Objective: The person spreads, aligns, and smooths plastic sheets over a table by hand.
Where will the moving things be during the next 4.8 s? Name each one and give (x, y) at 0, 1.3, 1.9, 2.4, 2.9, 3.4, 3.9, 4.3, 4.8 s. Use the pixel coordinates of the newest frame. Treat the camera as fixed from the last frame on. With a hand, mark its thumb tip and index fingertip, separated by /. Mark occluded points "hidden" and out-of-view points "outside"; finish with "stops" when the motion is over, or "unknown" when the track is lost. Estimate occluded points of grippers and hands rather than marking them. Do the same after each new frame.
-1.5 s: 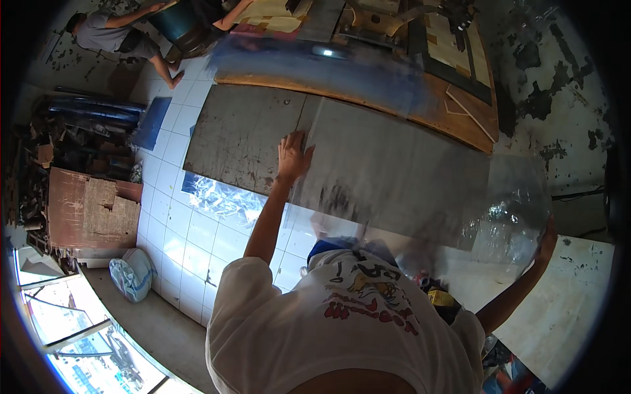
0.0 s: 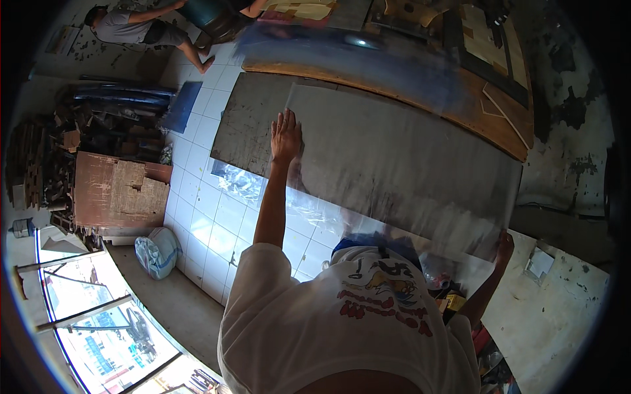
clear plastic sheet: (399, 172) (363, 165) (368, 161) (367, 156) (373, 157) (368, 155) (366, 153) (363, 153) (371, 155)
left hand: (298, 125)/(291, 111) (273, 209)/(278, 209) (271, 206)/(276, 213) (273, 186)/(269, 180) (272, 184)/(270, 184) (269, 184)/(278, 188) (269, 184)/(277, 187) (266, 195)/(269, 180) (278, 140)/(278, 123)
right hand: (505, 229)/(500, 235) (301, 86)/(312, 86) (296, 88)/(310, 93) (298, 88)/(312, 95) (297, 94)/(306, 93) (294, 89)/(304, 87) (286, 120)/(288, 105) (284, 122)/(284, 107) (285, 134)/(284, 120)

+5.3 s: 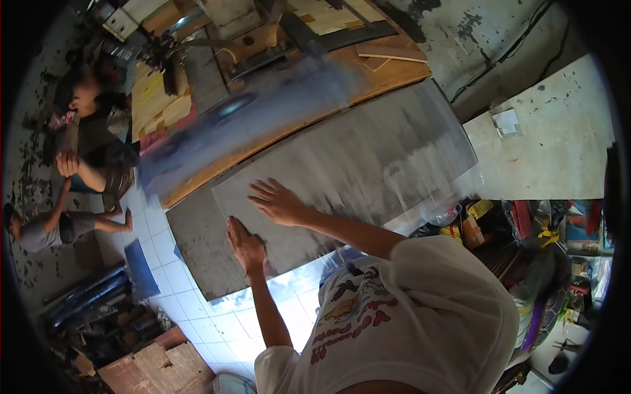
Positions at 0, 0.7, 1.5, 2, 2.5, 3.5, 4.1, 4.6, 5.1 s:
clear plastic sheet: (350, 187) (361, 171) (361, 172) (362, 172) (362, 182) (364, 180) (368, 172) (347, 184) (334, 189)
left hand: (250, 231)/(234, 217) (248, 226)/(233, 216) (238, 230)/(223, 222) (238, 228)/(223, 220) (222, 219)/(218, 222) (222, 215)/(219, 222) (224, 218)/(224, 226) (333, 259)/(314, 275) (418, 221)/(420, 219)
right hand: (260, 209)/(250, 195) (453, 118)/(461, 109) (415, 115)/(418, 100) (419, 112)/(423, 98) (465, 157)/(470, 158) (470, 193)/(466, 193) (487, 154)/(485, 156) (433, 96)/(429, 82) (422, 87)/(423, 72)

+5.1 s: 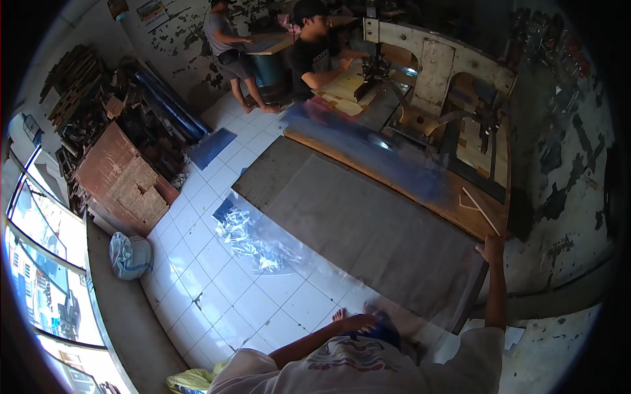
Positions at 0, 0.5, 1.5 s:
clear plastic sheet: (360, 246) (367, 250) (376, 247)
left hand: (375, 319)/(377, 324) (413, 325)/(418, 328) (481, 260)/(479, 249)
right hand: (478, 248)/(488, 240) (475, 252)/(482, 251) (482, 244)/(474, 252)

